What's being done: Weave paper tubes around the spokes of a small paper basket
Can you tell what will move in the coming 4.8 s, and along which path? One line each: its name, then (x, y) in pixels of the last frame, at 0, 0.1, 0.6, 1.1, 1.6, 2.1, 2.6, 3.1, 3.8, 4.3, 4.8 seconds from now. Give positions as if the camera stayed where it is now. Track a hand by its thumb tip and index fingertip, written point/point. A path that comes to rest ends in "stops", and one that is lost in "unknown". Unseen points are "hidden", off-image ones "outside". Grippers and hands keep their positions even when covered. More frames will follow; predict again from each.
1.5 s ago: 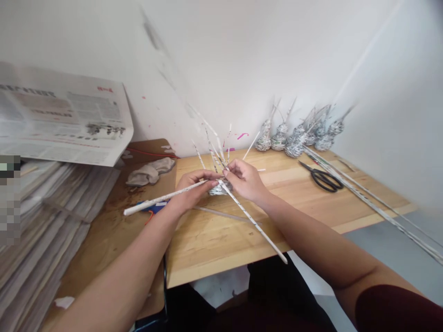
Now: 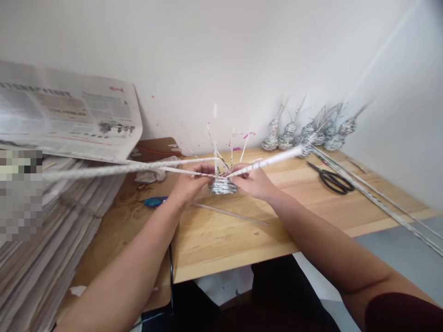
left hand: (219, 176)/(216, 171) (219, 178)/(219, 172) (221, 174)/(221, 172) (224, 177)/(224, 176) (229, 178)/(228, 182) (232, 185)/(228, 193) (228, 179)/(225, 186) (219, 167)/(220, 175) (215, 171)/(224, 169) (224, 176)/(220, 172) (225, 179)/(217, 177)
right hand: (228, 179)/(226, 178) (228, 179)/(227, 178) (226, 172)/(231, 178) (227, 172)/(220, 168) (233, 172)/(224, 178) (229, 171)/(221, 172) (231, 176)/(218, 175) (231, 175)/(224, 171) (228, 178)/(229, 173) (228, 179)/(229, 178) (221, 182)/(222, 185)

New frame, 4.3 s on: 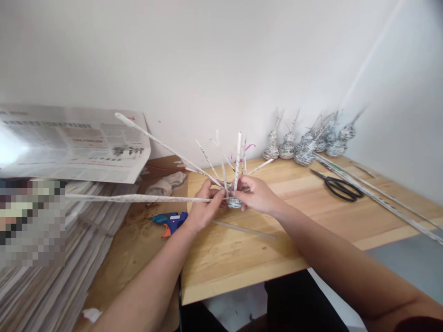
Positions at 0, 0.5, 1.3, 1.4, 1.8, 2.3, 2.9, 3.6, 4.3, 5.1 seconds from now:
left hand: (227, 191)/(223, 186) (229, 193)/(220, 192) (233, 198)/(223, 213) (236, 201)/(231, 200) (229, 197)/(229, 183) (229, 198)/(224, 203) (228, 201)/(227, 204) (228, 200)/(226, 204) (228, 201)/(227, 203) (225, 202)/(228, 202)
right hand: (232, 192)/(232, 191) (225, 196)/(226, 198) (234, 181)/(237, 187) (233, 182)/(235, 188) (229, 189)/(231, 196) (235, 180)/(233, 185) (234, 200)/(234, 201) (235, 192)/(232, 193) (237, 202)/(228, 198) (238, 202)/(228, 198)

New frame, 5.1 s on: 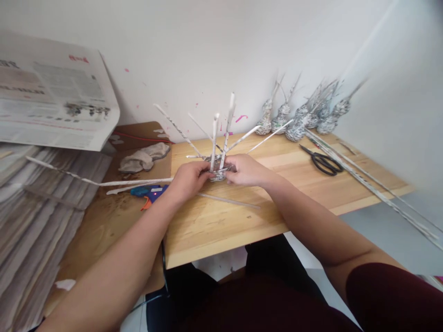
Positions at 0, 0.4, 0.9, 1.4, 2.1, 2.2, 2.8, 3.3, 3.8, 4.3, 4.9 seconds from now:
left hand: (212, 174)/(216, 175) (213, 174)/(216, 174) (214, 175)/(217, 175) (209, 167)/(208, 167) (215, 173)/(213, 172) (215, 173)/(214, 173) (216, 175)/(216, 173) (215, 174)/(211, 178) (215, 175)/(210, 178) (214, 170)/(206, 174) (214, 171)/(209, 178)
right hand: (226, 175)/(215, 171) (226, 175)/(222, 175) (225, 177)/(224, 177) (238, 136)/(232, 139) (220, 165)/(219, 166) (220, 167)/(219, 167) (219, 171)/(219, 171) (219, 171)/(217, 171) (216, 163)/(219, 170) (230, 140)/(227, 151) (217, 168)/(224, 174)

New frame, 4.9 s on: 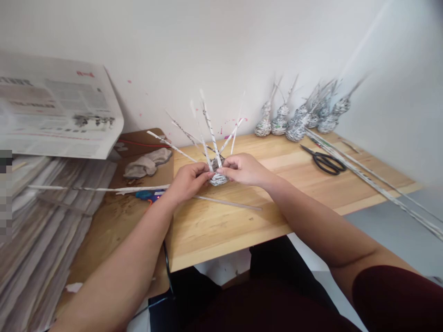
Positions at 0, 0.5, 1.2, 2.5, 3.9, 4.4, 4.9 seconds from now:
blue hot glue gun: (151, 196) (151, 196) (151, 196) (151, 196) (157, 207) (155, 199) (280, 240)
right hand: (217, 170)/(225, 177) (219, 183)/(217, 180) (219, 184)/(215, 181) (217, 177)/(218, 178) (163, 238)/(164, 231) (162, 203)/(163, 214) (290, 270)/(259, 246)

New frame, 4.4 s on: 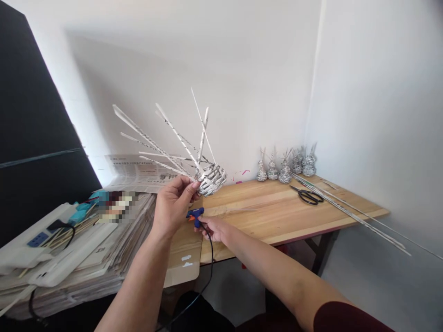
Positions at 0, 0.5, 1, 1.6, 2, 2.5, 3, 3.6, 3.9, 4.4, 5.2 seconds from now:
small woven paper basket with spokes: (212, 179) (207, 185) (227, 201) (229, 203) (229, 203) (228, 205) (229, 206) (231, 207) (229, 205) (228, 207) (204, 195)
blue hot glue gun: (196, 215) (247, 212) (263, 224) (258, 223) (257, 223) (254, 227) (256, 224) (259, 221) (257, 221) (255, 222) (216, 223)
left hand: (198, 183)/(195, 188) (199, 189)/(198, 192) (222, 204)/(221, 205) (223, 205)/(222, 207) (223, 206)/(222, 208) (224, 208)/(223, 209) (225, 211)/(224, 208) (224, 214)/(221, 213) (222, 215)/(218, 214) (220, 216)/(217, 212) (197, 204)/(189, 200)
right hand: (199, 218)/(199, 224) (249, 222)/(244, 226) (258, 241)/(250, 239) (253, 239)/(250, 232) (252, 238)/(249, 233) (252, 243)/(252, 235) (252, 241)/(252, 230) (253, 236)/(252, 229) (253, 238)/(251, 231) (252, 239)/(252, 231) (210, 226)/(209, 234)

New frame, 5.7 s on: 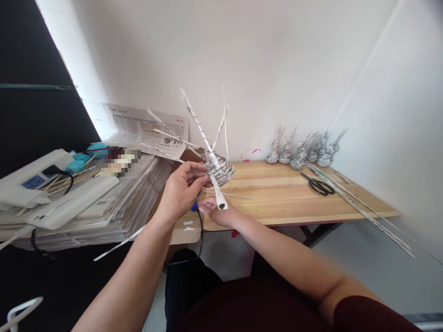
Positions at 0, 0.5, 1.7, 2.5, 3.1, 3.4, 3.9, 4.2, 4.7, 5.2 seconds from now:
small woven paper basket with spokes: (220, 171) (246, 187) (244, 181) stops
left hand: (212, 177)/(205, 171) (239, 190)/(235, 186) (242, 178)/(240, 179) (238, 170)/(237, 172) (237, 173)/(236, 175) (238, 175)/(237, 177) stops
right hand: (197, 207)/(203, 209) (242, 178)/(242, 181) (245, 181)/(245, 180) (242, 173)/(242, 174) (241, 176)/(241, 177) (242, 179)/(242, 178) (245, 179)/(243, 179) (242, 173)/(242, 173) (240, 172)/(243, 173) (240, 166)/(242, 172)

